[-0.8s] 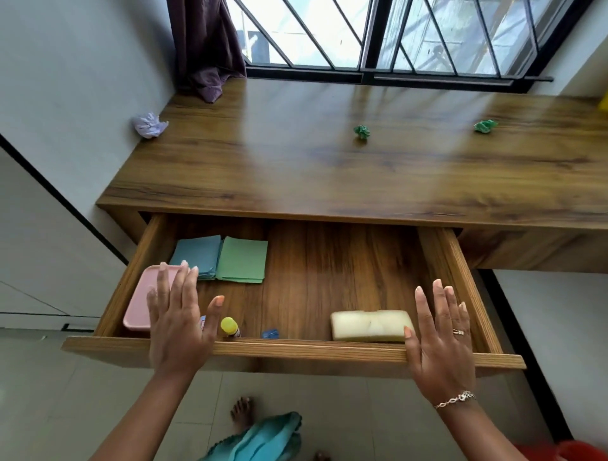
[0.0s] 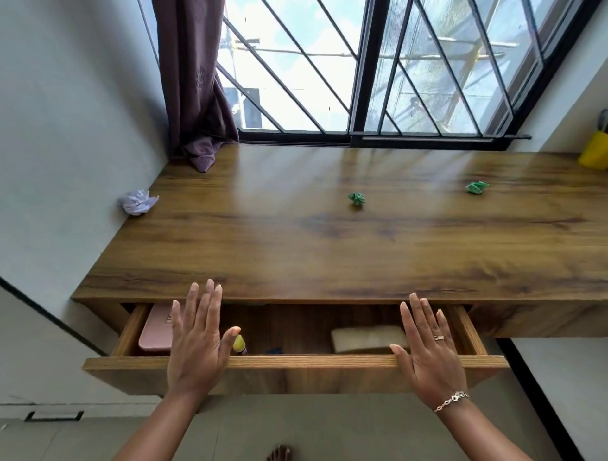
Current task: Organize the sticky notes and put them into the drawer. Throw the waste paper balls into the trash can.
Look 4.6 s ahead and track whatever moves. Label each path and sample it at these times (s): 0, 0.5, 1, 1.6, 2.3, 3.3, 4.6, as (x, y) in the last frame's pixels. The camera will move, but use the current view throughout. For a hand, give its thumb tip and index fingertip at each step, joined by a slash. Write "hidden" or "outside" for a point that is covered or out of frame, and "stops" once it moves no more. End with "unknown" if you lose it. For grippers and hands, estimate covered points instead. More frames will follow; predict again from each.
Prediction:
wooden desk drawer: (295, 371) (295, 326) (299, 316) (291, 315) (291, 315) hidden hidden
white crumpled paper ball: (139, 202) (139, 202) (139, 202) (139, 202) (139, 202) (135, 206) (395, 210)
left hand: (236, 317)/(218, 287) (259, 325)/(251, 278) (253, 308)/(246, 280) (258, 311)/(254, 281) (220, 252)/(203, 273) (160, 222)/(112, 197) (366, 208)/(356, 176)
right hand: (393, 336)/(403, 298) (367, 318)/(383, 272) (369, 297)/(382, 278) (367, 297)/(383, 281) (321, 245)/(329, 242) (131, 217)/(132, 195) (395, 216)/(388, 205)

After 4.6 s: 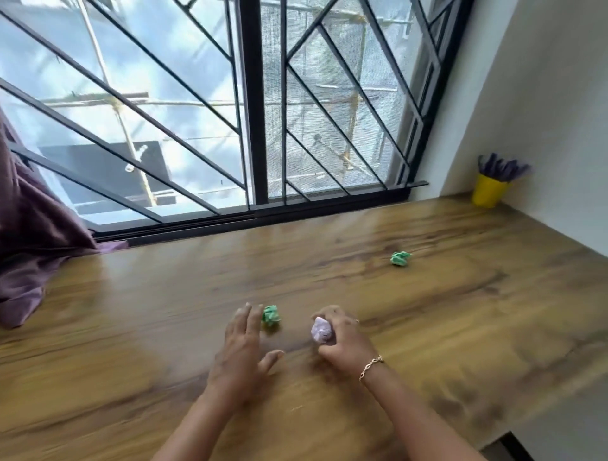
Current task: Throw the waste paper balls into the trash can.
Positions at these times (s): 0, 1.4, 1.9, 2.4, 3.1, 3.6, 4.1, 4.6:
white crumpled paper ball: (322, 330) (417, 260) (411, 259) (457, 264) outside outside hidden outside
small green crumpled paper ball: (271, 316) (384, 266) (395, 258) (432, 261) outside outside outside outside
green crumpled paper ball: (400, 259) (400, 259) (405, 257) (450, 258) outside outside hidden outside
left hand: (284, 336)/(262, 291) (388, 266)/(380, 240) (409, 263)/(395, 246) (443, 271)/(441, 255) outside outside outside outside
right hand: (324, 343)/(312, 318) (409, 264)/(404, 235) (406, 258)/(400, 250) (454, 263)/(444, 248) outside outside outside outside

